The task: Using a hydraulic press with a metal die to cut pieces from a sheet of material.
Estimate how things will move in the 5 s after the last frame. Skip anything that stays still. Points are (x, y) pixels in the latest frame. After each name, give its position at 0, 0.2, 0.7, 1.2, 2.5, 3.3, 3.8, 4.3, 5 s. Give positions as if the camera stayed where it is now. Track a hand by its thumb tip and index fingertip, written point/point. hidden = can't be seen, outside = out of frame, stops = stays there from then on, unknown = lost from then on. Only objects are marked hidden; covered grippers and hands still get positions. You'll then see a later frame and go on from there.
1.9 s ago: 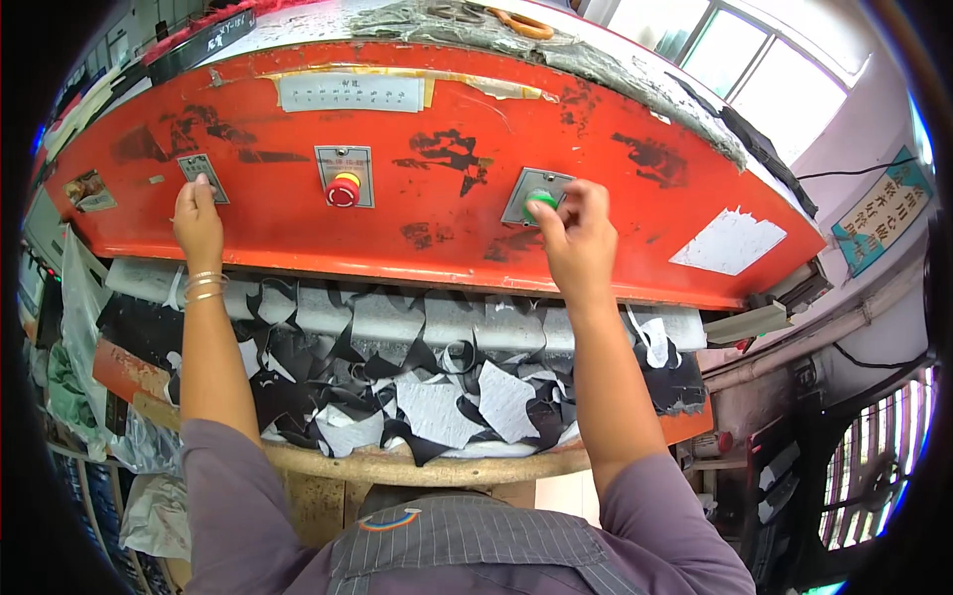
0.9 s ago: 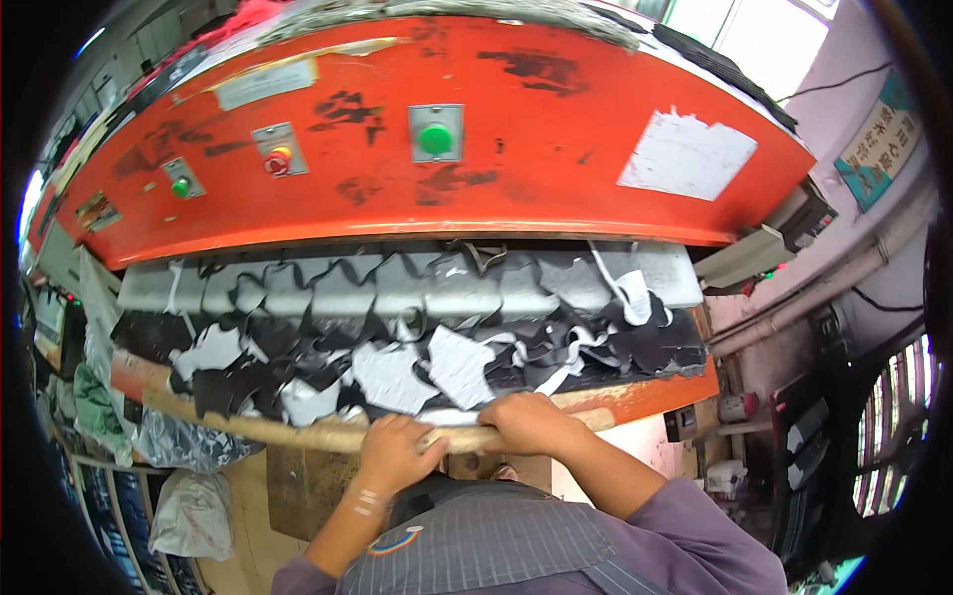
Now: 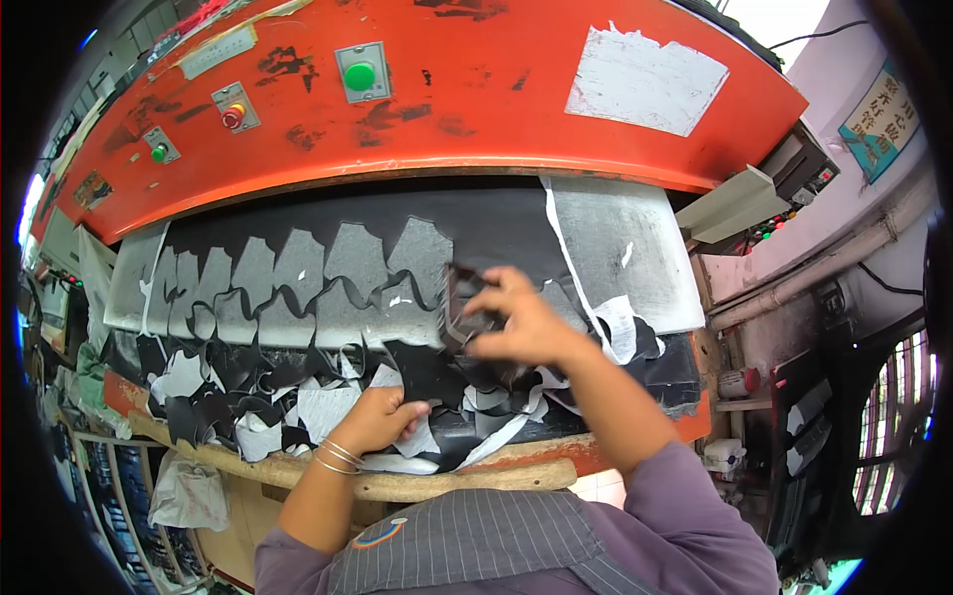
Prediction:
metal cutting die: (468, 309) (490, 243) (501, 253) (504, 252) hidden (491, 257) (500, 268) (533, 420) (497, 435)
black cut leather piece: (426, 372) (418, 395) (418, 395) (418, 395) (418, 395) (327, 409) (368, 426) (497, 464) hidden
stack of black and grey cut pieces: (182, 387) (182, 387) (182, 387) (182, 387) (182, 387) (182, 387) (182, 387) (182, 387) (213, 419)
left hand: (423, 407)/(413, 422) (393, 407)/(368, 369) (462, 294)/(445, 243) (466, 292)/(454, 250) (236, 376)/(234, 360) (304, 422)/(295, 428) (346, 453)/(345, 454) (494, 456)/(488, 428) (207, 436)/(196, 434)
right hand: (474, 352)/(469, 311) (498, 283)/(493, 249) (529, 303)/(538, 244) (533, 298)/(541, 241) (419, 467)/(443, 447) (472, 435)/(477, 402) (506, 316)/(512, 268) (531, 477)/(522, 431) (407, 489)/(395, 431)

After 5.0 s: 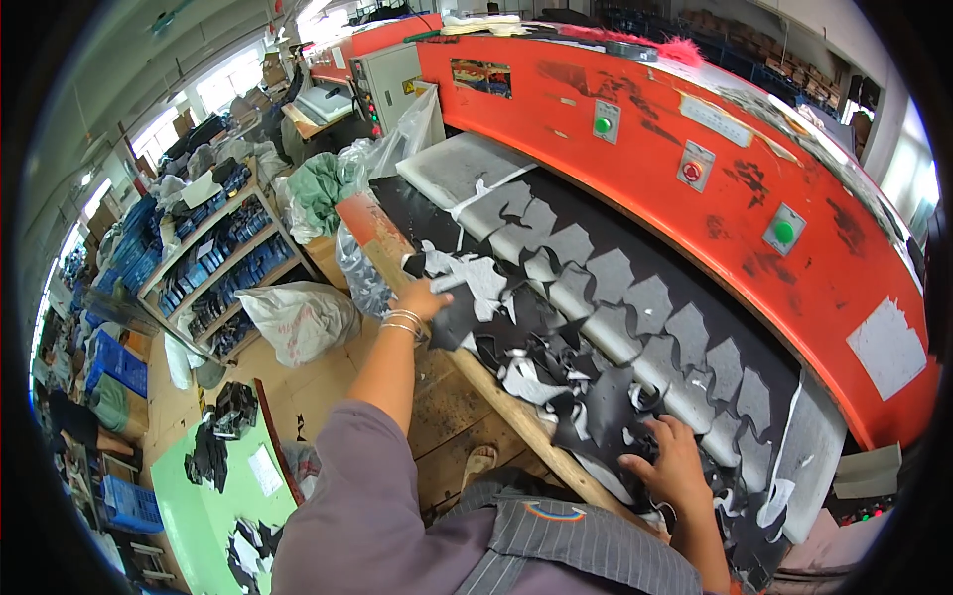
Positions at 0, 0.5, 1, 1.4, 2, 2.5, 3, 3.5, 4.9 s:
metal cutting die: (694, 474) (670, 473) stops
stack of black and grey cut pieces: (459, 295) (440, 216) (438, 201) (437, 184) (441, 209) (389, 206) (353, 217) (391, 311) (252, 542)
bunch of grey-backed cut pieces: (614, 414) (602, 397) (595, 391) (595, 395) (497, 279) (490, 283) (457, 222) (468, 222) (287, 566)
left hand: (449, 298)/(429, 286) (435, 212)/(432, 205) (431, 192)/(422, 187) (431, 170)/(437, 163) (437, 202)/(427, 190) (385, 201)/(391, 199) (352, 218)/(355, 212) (376, 308)/(387, 301) (344, 407)/(338, 402)
right hand: (623, 465)/(652, 423) (595, 418)/(635, 380) (592, 398)/(627, 375) (576, 399)/(612, 378) (497, 265)/(508, 262) (493, 277)/(501, 250) (463, 214)/(476, 214) (472, 223)/(485, 203) (762, 338)/(784, 330)

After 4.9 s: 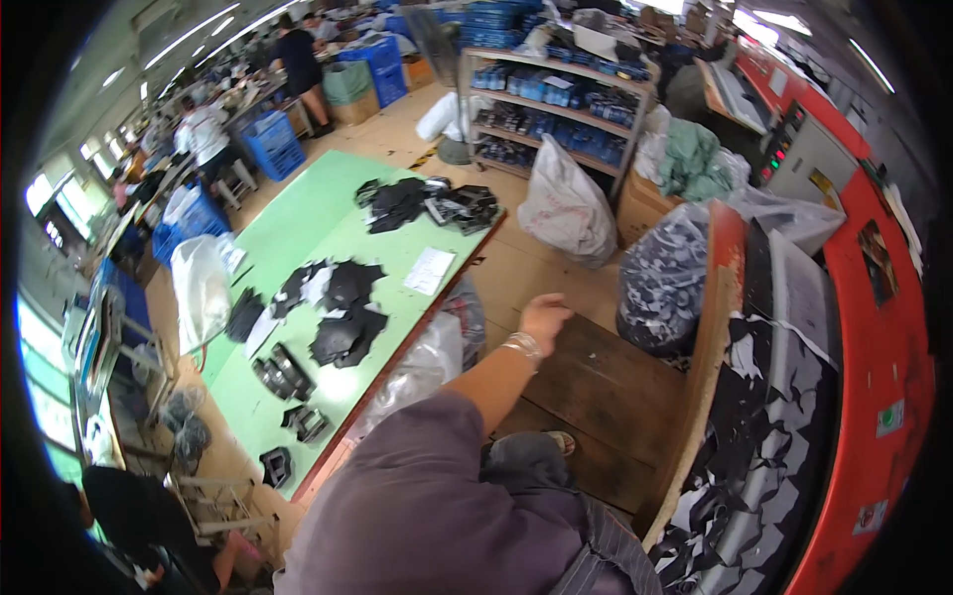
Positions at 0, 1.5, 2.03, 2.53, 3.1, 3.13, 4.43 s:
metal cutting die: (702, 570) (702, 570) (702, 570) (703, 582) (837, 317) (835, 310) (816, 315)
large black leather sheet: (789, 461) (760, 494) (762, 490) (761, 477) stops
left hand: (566, 310)/(565, 300) (805, 304)/(795, 293) (787, 331)/(802, 309) (755, 352)/(752, 351) (790, 307)/(801, 313) (790, 309)/(804, 313) (794, 311)/(810, 310)
right hand: outside outside outside (636, 593)/outside (797, 375)/(805, 358) (800, 361)/(805, 346) (785, 333)/(807, 343)

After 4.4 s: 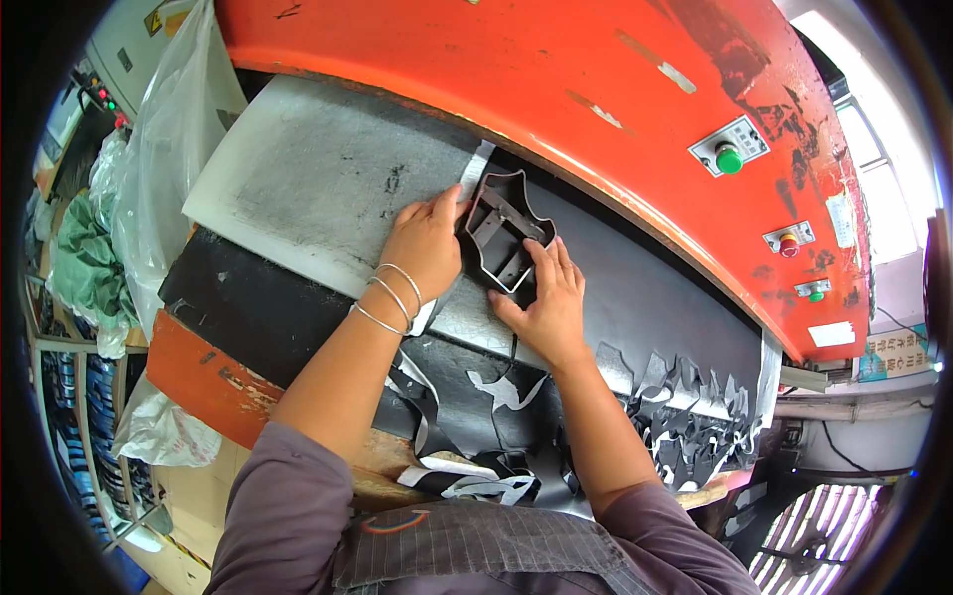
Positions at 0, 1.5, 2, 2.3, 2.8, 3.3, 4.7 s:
metal cutting die: (506, 231) hidden (517, 271) (502, 207) (481, 349) (581, 255) (577, 273)
grey-backed cut leather piece: hidden hidden hidden hidden (438, 356) (383, 372) (383, 372)
left hand: (444, 235)/(455, 186) (434, 504)/(416, 506) (435, 484)/(419, 479) (460, 339)/(460, 322) (445, 312)/(460, 290) (428, 316)/(420, 255) (516, 268)/(534, 218)
right hand: (498, 297)/(532, 243) (720, 456)/(735, 433) (505, 362)/(542, 292) (475, 243)/(503, 199) (467, 389)/(464, 328) (549, 285)/(568, 253) (566, 330)/(589, 281)

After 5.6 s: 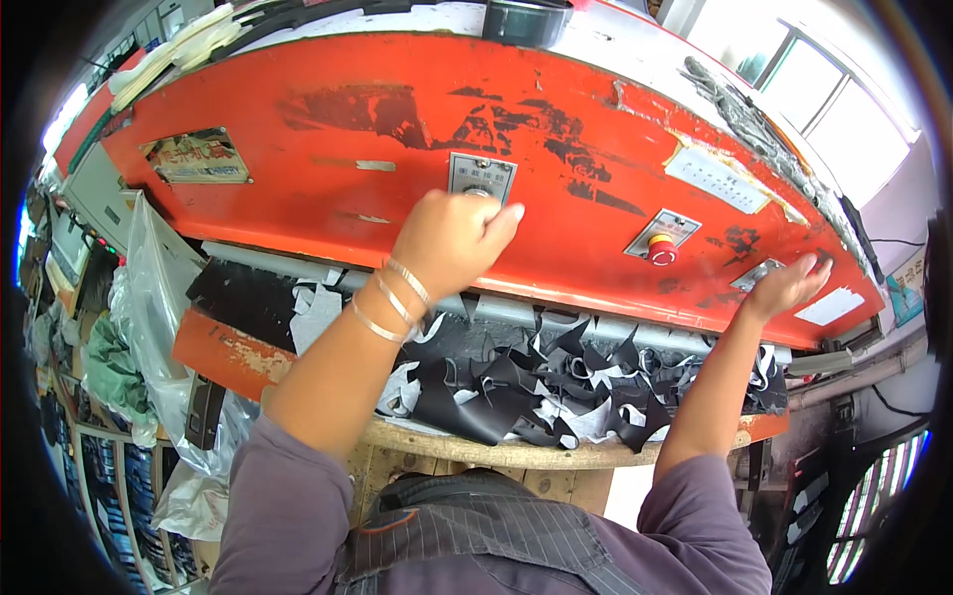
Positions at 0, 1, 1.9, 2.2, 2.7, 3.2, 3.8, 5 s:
metal cutting die: hidden (446, 253) (425, 330) (420, 335) (455, 303) (500, 254) (511, 254) hidden
black cut leather piece: hidden hidden (406, 362) (404, 367) (398, 370) (366, 344) stops
left hand: (516, 222)/(479, 252) (423, 394)/(422, 390) (408, 345)/(423, 336) (402, 354)/(413, 351) (372, 347)/(377, 353) (461, 278)/(455, 240) (472, 277)/(474, 239) (452, 416)/(437, 417)
right hand: (807, 260)/(821, 258) (450, 324)/(465, 280) (421, 375)/(423, 345) (417, 378)/(421, 349) (461, 352)/(465, 316) (514, 295)/(525, 242) (519, 305)/(550, 263) (539, 429)/(552, 393)

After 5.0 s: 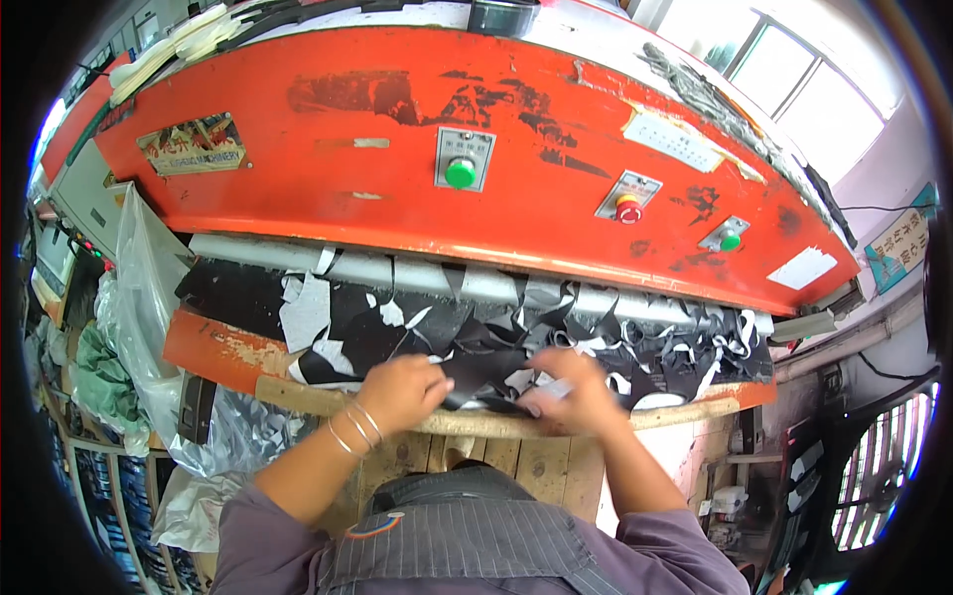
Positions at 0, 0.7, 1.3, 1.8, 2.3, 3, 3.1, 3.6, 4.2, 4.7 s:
metal cutting die: hidden (496, 233) (467, 306) (471, 319) (545, 219) (560, 231) (559, 229) (559, 237) hidden hidden
left hand: (451, 387)/(436, 389) (452, 409)/(446, 405) (462, 332)/(458, 272) (444, 338)/(436, 309) (580, 370)/(574, 333) (524, 260)/(510, 221) (525, 260)/(511, 218) (516, 241)/(505, 210) (534, 362)/(514, 365) (528, 433)/(520, 413)
right hand: (539, 394)/(548, 357) (488, 347)/(491, 316) (472, 360)/(470, 300) (480, 364)/(483, 304) (547, 254)/(545, 214) (562, 274)/(576, 239) (561, 272)/(575, 239) (591, 250)/(619, 220) (630, 350)/(642, 318) (563, 432)/(561, 406)

